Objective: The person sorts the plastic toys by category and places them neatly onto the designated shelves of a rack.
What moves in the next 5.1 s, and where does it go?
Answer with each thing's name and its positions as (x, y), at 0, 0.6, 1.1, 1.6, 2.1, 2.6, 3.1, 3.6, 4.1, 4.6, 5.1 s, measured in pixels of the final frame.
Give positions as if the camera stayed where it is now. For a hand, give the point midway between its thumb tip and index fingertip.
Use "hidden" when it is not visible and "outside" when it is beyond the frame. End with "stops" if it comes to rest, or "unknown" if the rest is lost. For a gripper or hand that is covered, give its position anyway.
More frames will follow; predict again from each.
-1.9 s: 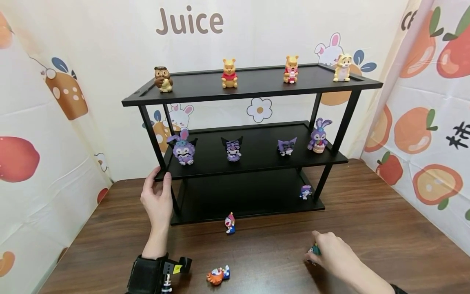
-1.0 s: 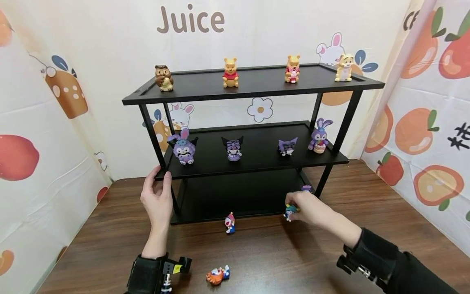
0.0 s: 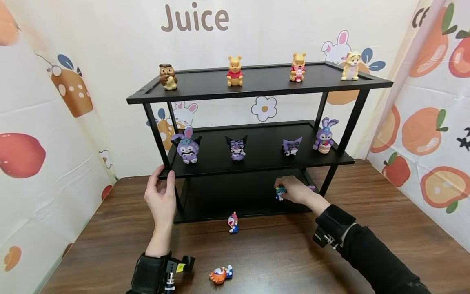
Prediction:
small figurine with pink hat: (233, 222) (233, 222) (233, 222) (233, 222) (233, 222) (233, 222) (234, 221) (236, 222) (235, 231) (231, 239) (233, 233)
left hand: (165, 169) (165, 170) (165, 169) (166, 170) (157, 179) (209, 201) (235, 221) (237, 224) (238, 235) (235, 242) (236, 234)
right hand: (278, 192) (278, 188) (297, 185) (341, 174) (335, 170) stops

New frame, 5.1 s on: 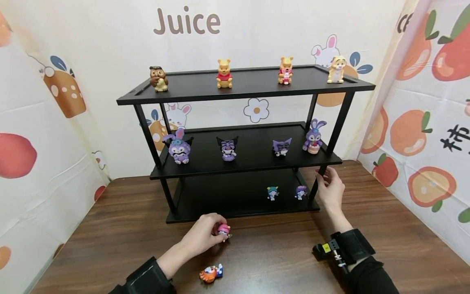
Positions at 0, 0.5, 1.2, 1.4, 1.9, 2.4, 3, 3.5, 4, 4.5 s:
small figurine with pink hat: (224, 232) (236, 208) (238, 192) (237, 192) (235, 195) stops
left hand: (227, 234) (238, 209) (239, 192) (238, 193) (236, 196) (234, 194) (227, 215) (222, 263) (213, 281) (212, 268)

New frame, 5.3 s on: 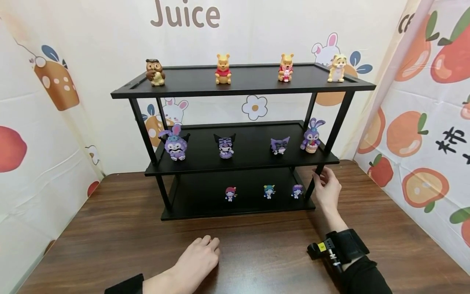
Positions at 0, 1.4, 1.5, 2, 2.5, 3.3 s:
small figurine with orange hat: hidden (212, 248) (211, 245) (199, 219) (191, 200) (189, 195)
left hand: (212, 259) (214, 253) (213, 252) (200, 222) (191, 200) (188, 195)

